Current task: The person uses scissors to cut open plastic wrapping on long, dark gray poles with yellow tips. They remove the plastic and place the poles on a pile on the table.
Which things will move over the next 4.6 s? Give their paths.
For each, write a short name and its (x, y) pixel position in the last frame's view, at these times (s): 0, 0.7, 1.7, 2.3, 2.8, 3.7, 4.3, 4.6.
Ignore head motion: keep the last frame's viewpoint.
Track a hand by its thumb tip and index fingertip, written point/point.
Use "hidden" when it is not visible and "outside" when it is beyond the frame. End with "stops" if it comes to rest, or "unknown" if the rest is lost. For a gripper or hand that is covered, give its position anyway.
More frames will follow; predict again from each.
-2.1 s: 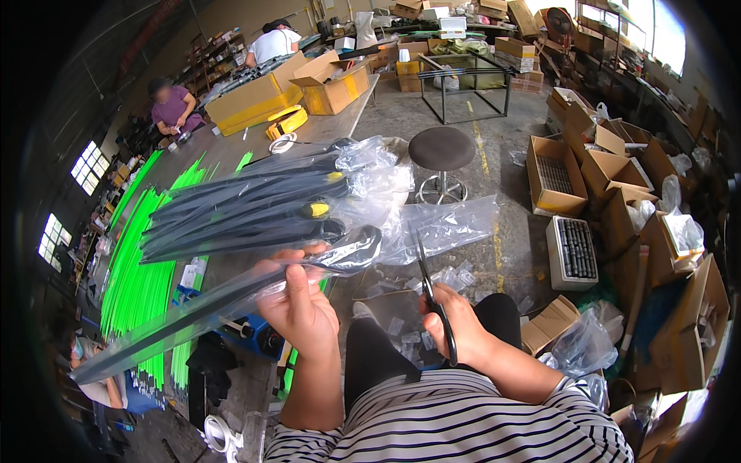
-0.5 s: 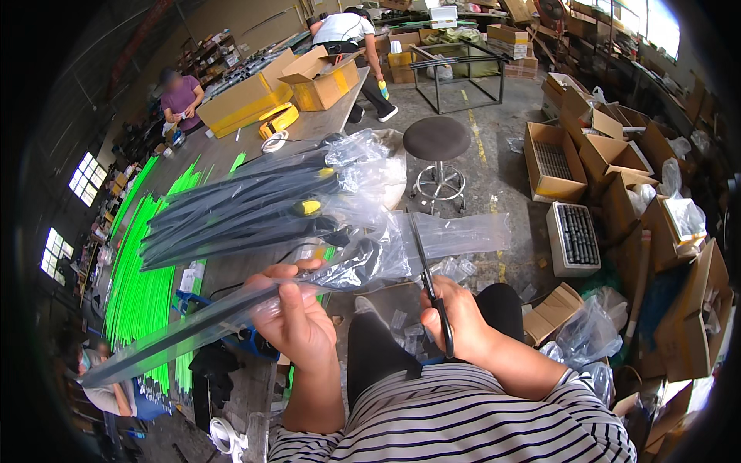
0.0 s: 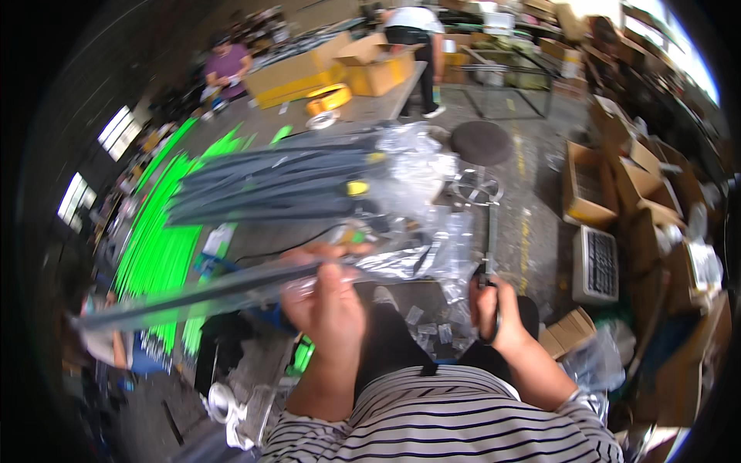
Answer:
black-handled scissors: (487, 275) (492, 306) (477, 312) (492, 313) (491, 311) (474, 279) stops
plastic-wrapped dark gray pole: (255, 284) (202, 458) hidden hidden hidden hidden hidden hidden
plastic-wrapped gray pole with yellow tip: hidden hidden hidden (306, 141) (316, 132) (289, 266) stops
left hand: (331, 269)/(321, 252) (218, 449)/(220, 455) (182, 261)/(184, 251) (360, 139)/(358, 146) (355, 130)/(359, 128) (363, 236)/(349, 227) (352, 244)/(340, 233) (353, 249)/(341, 234)
right hand: (479, 288)/(476, 303) (487, 281)/(483, 304) (483, 300)/(474, 321) (499, 302)/(487, 321) (494, 302)/(485, 321) (466, 304)/(465, 289) (466, 308)/(455, 293) (465, 309)/(458, 295)

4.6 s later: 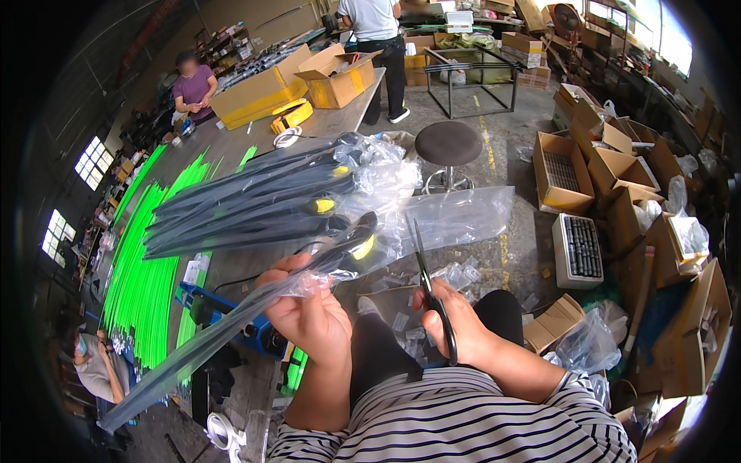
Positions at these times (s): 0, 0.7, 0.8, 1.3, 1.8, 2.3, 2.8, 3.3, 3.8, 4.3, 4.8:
black-handled scissors: (430, 288) (431, 288) (430, 287) (435, 282) (433, 281) (443, 277) (462, 313) (456, 300) (455, 307) (454, 314) (464, 314)
plastic-wrapped gray pole with yellow tip: (255, 302) (260, 308) (260, 308) (262, 317) (261, 318) (259, 320) (126, 446) outside hidden hidden hidden
left hand: (308, 278)/(295, 265) (310, 283)/(299, 273) (309, 284)/(298, 273) (313, 290)/(302, 280) (310, 293)/(297, 281) (310, 297)/(295, 284) (138, 433)/(141, 432) outside outside unknown
right hand: (428, 319)/(424, 304) (424, 317)/(431, 316) (422, 316)/(431, 316) (424, 315)/(434, 303) (424, 312)/(435, 310) (432, 299)/(441, 303) (464, 295)/(466, 315) (453, 285)/(456, 304) (453, 294)/(455, 313) (454, 299)/(453, 318) (469, 298)/(466, 316)

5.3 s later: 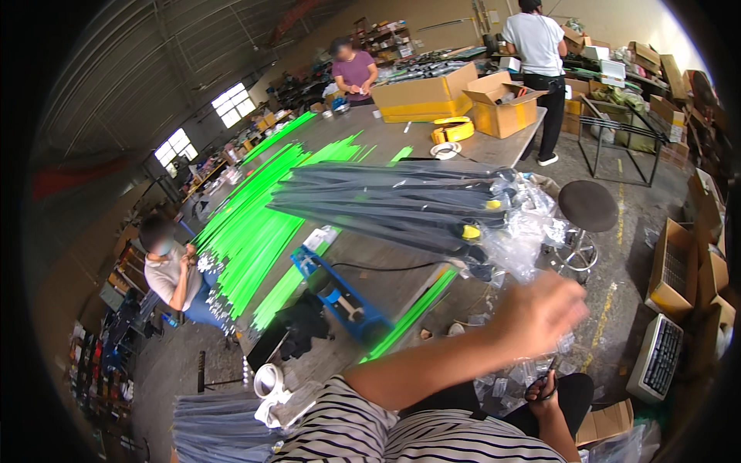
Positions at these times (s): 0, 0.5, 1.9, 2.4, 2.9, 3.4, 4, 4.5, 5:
black-handled scissors: (545, 382) (540, 381) (637, 350) (541, 355) (550, 348) (552, 350) (559, 346) (558, 341) (562, 338)
plastic-wrapped gray pole with yellow tip: hidden (390, 212) (394, 250) (395, 258) (392, 263) (393, 267) (397, 272) (397, 275) (384, 279)
left hand: (570, 309)/(568, 298) (445, 204)/(440, 217) (436, 262)/(426, 251) (429, 270)/(425, 243) (429, 275)/(424, 250) (432, 280)/(424, 259) (440, 285)/(426, 276) (439, 288)/(424, 281) (434, 291)/(421, 285)
right hand: (554, 369)/(541, 385) (548, 369)/(537, 384) (623, 355)/(614, 360) (531, 387)/(525, 360) (539, 381)/(537, 365) (538, 380)/(537, 374) (537, 376)/(542, 367) (531, 371)/(545, 367) (548, 349)/(547, 363)

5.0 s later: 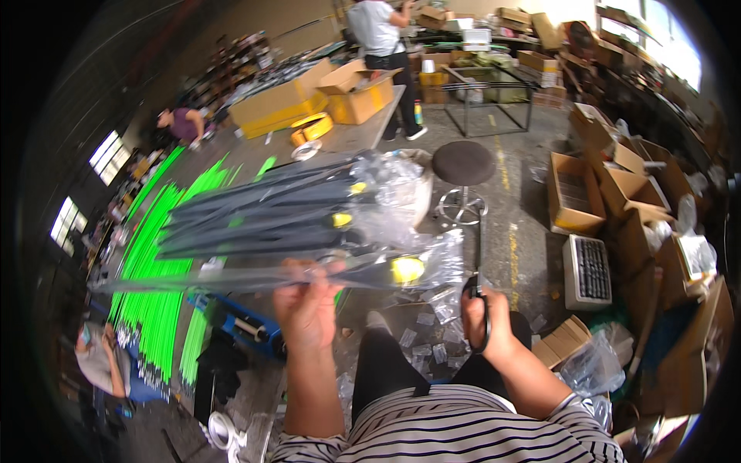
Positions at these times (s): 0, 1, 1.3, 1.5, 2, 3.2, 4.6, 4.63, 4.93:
black-handled scissors: (476, 287) (481, 321) (483, 317) (488, 325) (472, 330) (492, 335) (472, 268) (477, 269) (513, 273)
plastic-wrapped gray pole with yellow tip: (269, 278) outside outside hidden hidden hidden hidden hidden hidden
plastic-wrapped gray pole with yellow tip: hidden hidden hidden hidden hidden (266, 233) (302, 247) (305, 246) (325, 232)
left hand: (324, 277)/(310, 275) outside outside outside (177, 460)/outside (310, 220)/(314, 213) (342, 246)/(354, 238) (341, 244)/(352, 232) (351, 232)/(354, 226)
right hand: (465, 301)/(471, 315) (474, 299)/(469, 319) (481, 297)/(476, 316) (486, 302)/(479, 321) (480, 313)/(470, 333) (497, 317)/(488, 336) (452, 261)/(453, 250) (453, 261)/(454, 252) (490, 268)/(494, 245)

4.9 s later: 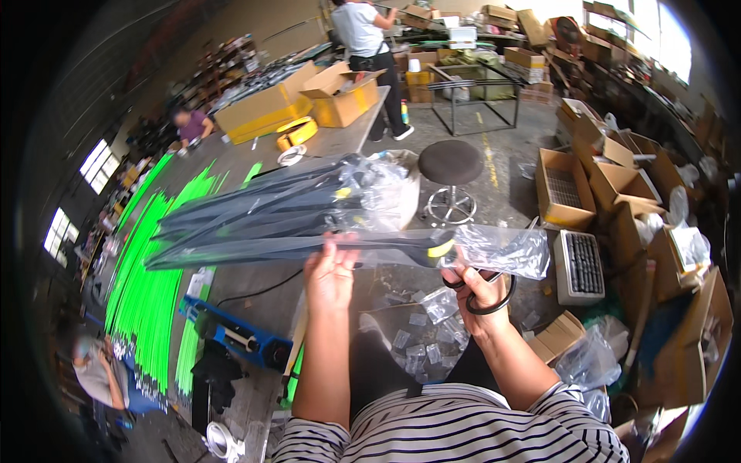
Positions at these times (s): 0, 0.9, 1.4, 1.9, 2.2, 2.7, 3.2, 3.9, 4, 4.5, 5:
black-handled scissors: (492, 275) (614, 278) (557, 317) (477, 310) (483, 298) (486, 292) (485, 293) (492, 285) (494, 283) (519, 302) (447, 305)
plastic-wrapped gray pole with yellow tip: (301, 247) (349, 239) (351, 219) (296, 232) (297, 241) (295, 243) (295, 244) (299, 247) (299, 248) (277, 282) (222, 316)
left hand: (328, 244)/(330, 238) (430, 240)/(421, 234) (447, 229)/(437, 224) (303, 230)/(297, 219) (298, 239)/(294, 226) (300, 244)/(296, 233) (298, 245)/(292, 234) (301, 245)/(292, 235) (303, 247)/(293, 237) (274, 289)/(262, 271) (206, 323)/(195, 304)
right hand: (468, 272)/(472, 248) (610, 265)/(611, 262) (564, 300)/(543, 320) (471, 335)/(464, 320) (479, 320)/(471, 315) (484, 316)/(475, 313) (476, 313)/(480, 320) (477, 308)/(488, 314) (479, 306)/(490, 311) (528, 287)/(492, 294) (450, 342)/(436, 324)

